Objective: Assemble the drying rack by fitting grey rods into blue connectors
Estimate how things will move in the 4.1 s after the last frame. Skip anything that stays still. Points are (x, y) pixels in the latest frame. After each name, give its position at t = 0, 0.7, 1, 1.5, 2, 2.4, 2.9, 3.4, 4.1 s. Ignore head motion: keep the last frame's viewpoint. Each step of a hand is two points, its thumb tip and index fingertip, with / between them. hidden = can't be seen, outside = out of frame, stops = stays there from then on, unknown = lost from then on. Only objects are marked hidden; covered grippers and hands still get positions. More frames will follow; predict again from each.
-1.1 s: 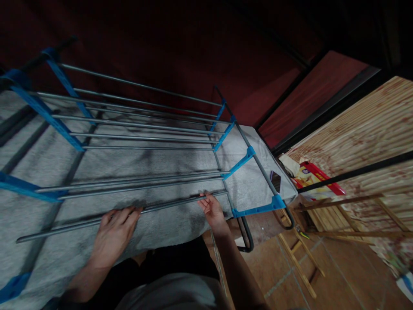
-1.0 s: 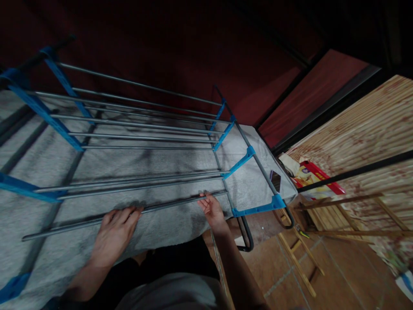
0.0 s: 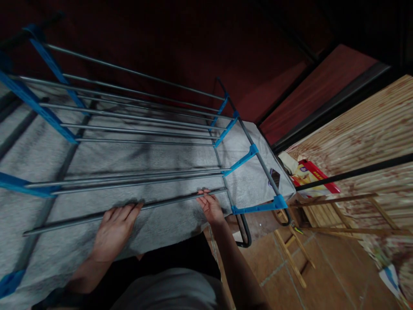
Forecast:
grey metal rod: (148, 206) (146, 207) (146, 207) (148, 208) (149, 207) (150, 209) (154, 209) (161, 205) (158, 204)
left hand: (131, 218)/(144, 206) (131, 219)/(144, 207) (132, 219)/(143, 208) (136, 218)/(143, 207) (139, 217)/(142, 211) (135, 219)/(144, 211) (136, 222)/(147, 212) (141, 217)/(153, 206) (136, 218)/(152, 205)

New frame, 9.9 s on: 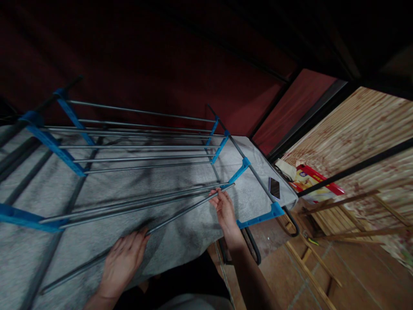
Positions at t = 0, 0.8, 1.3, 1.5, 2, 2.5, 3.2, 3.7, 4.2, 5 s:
grey metal rod: (155, 228) (159, 222) (158, 218) (156, 217) (152, 211) (150, 201) (150, 201) (152, 205) (150, 207) (155, 224)
left hand: (147, 241)/(148, 233) (151, 234)/(154, 224) (154, 229)/(154, 220) (152, 227)/(154, 217) (148, 221)/(150, 211) (143, 210)/(146, 201) (145, 209)/(146, 202) (146, 214)/(147, 206) (141, 219)/(150, 208) (143, 237)/(151, 229)
right hand: (219, 191)/(219, 192) (220, 181)/(220, 183) (221, 182)/(222, 183) (222, 182)/(222, 182) (236, 185)/(240, 182) (235, 181)/(239, 173) (234, 183)/(239, 175) (223, 186)/(223, 184) (219, 180)/(220, 181) (209, 208)/(211, 206)

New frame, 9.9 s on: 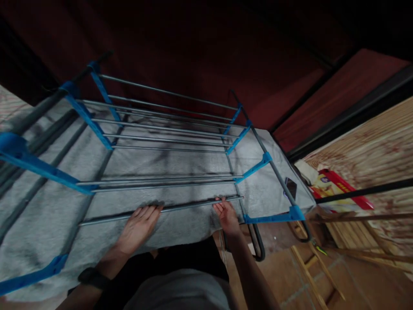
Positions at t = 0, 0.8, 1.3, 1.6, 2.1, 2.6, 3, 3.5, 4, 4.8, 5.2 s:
left hand: (158, 217)/(163, 209) (157, 221)/(160, 211) (158, 220)/(161, 213) (158, 219)/(161, 212) (158, 218)/(161, 210) (151, 222)/(162, 214) (151, 223)/(164, 213) (153, 219)/(164, 209) stops
right hand: (222, 200)/(223, 202) (229, 201)/(229, 200) (226, 203)/(228, 201) (226, 203)/(227, 201) (226, 202)/(227, 201) (226, 203)/(227, 202) (223, 208)/(223, 206) (224, 206)/(224, 205) (224, 209)/(224, 206) (222, 207)/(222, 205) (221, 206)/(222, 207)

